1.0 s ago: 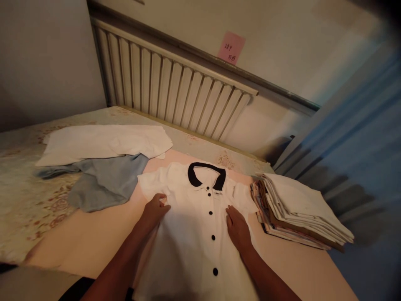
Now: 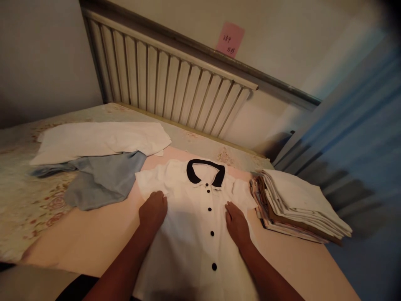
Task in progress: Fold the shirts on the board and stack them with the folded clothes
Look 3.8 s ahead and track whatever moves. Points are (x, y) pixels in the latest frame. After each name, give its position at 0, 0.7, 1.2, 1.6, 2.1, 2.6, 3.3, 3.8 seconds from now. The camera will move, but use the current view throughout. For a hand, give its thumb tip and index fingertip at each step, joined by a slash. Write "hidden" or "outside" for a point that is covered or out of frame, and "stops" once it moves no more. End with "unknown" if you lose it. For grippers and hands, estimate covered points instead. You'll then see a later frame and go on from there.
white shirt with black collar and buttons: (197, 230) (197, 230) (201, 235) stops
left hand: (165, 196)/(163, 201) (161, 196)/(160, 201) (152, 222)/(151, 230) (155, 260)/(151, 263) (137, 271)/(139, 273) (130, 289)/(136, 279) (187, 245)/(189, 225) (186, 222)/(181, 206)

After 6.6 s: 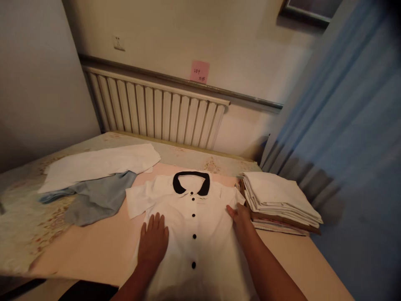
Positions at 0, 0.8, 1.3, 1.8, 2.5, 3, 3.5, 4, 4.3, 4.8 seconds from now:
white shirt with black collar and buttons: (190, 236) (189, 239) (190, 236) (191, 236) (191, 235) (190, 235) (181, 233) stops
right hand: (236, 203)/(238, 200) (217, 178)/(219, 178) (223, 186)/(223, 184) (238, 211)/(238, 208) (234, 197)/(233, 197) (229, 192)/(226, 192) (187, 207)/(188, 197) (228, 242)/(224, 239) (229, 263)/(224, 255) (212, 300)/(207, 274)

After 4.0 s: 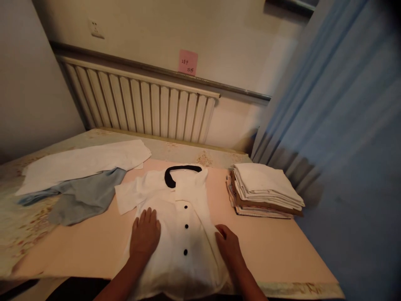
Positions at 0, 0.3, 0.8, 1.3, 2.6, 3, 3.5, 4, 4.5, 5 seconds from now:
right hand: (219, 231)/(215, 228) (219, 250)/(214, 243) (203, 285)/(198, 262) (209, 285)/(206, 276) (210, 230)/(206, 233) (193, 205)/(194, 206) (190, 202)/(189, 205) (200, 230)/(197, 231) (205, 285)/(198, 268) (205, 276)/(199, 270)

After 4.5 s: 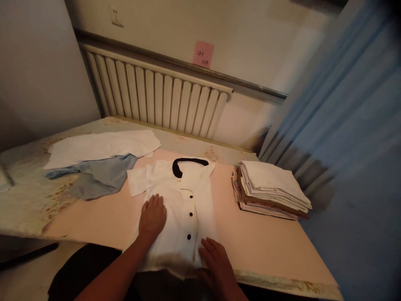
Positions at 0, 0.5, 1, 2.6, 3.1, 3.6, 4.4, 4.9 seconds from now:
white shirt with black collar and buttons: (179, 214) (180, 212) (178, 209) (178, 209) (178, 209) (178, 209) (173, 200) (175, 206)
right hand: (205, 265)/(200, 249) (206, 257)/(201, 252) (206, 242)/(202, 232) (198, 223)/(199, 212) (198, 223)/(198, 211) (198, 223)/(197, 211) (197, 189)/(195, 188) (189, 182)/(187, 179)

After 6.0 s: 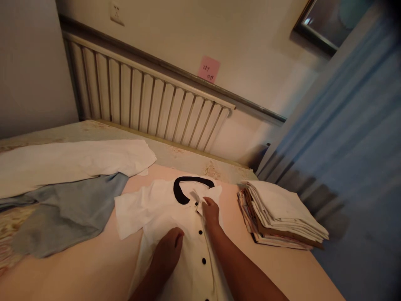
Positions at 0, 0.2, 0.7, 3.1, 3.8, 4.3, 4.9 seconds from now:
white shirt with black collar and buttons: (185, 253) (185, 252) (185, 253) (177, 256) (177, 252) (188, 246) (195, 247)
right hand: (205, 203)/(200, 199) (199, 208)/(193, 203) (208, 201)/(205, 196) (117, 240)/(119, 232) unknown

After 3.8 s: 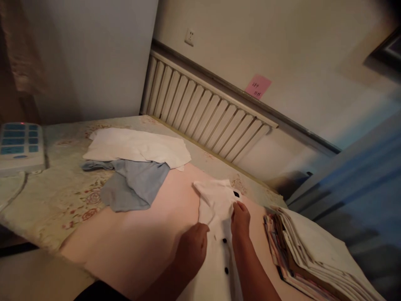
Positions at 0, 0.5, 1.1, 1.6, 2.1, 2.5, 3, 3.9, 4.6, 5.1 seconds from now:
white shirt with black collar and buttons: (216, 246) (219, 246) (221, 251) (226, 264) (238, 280) (240, 284) (239, 284) (232, 277) (228, 275) (228, 275)
left hand: (203, 234)/(210, 236) (208, 246)/(206, 247) (224, 299)/(229, 278) (224, 286)/(225, 280) outside outside outside outside (219, 278)/(218, 254) (218, 273)/(216, 250)

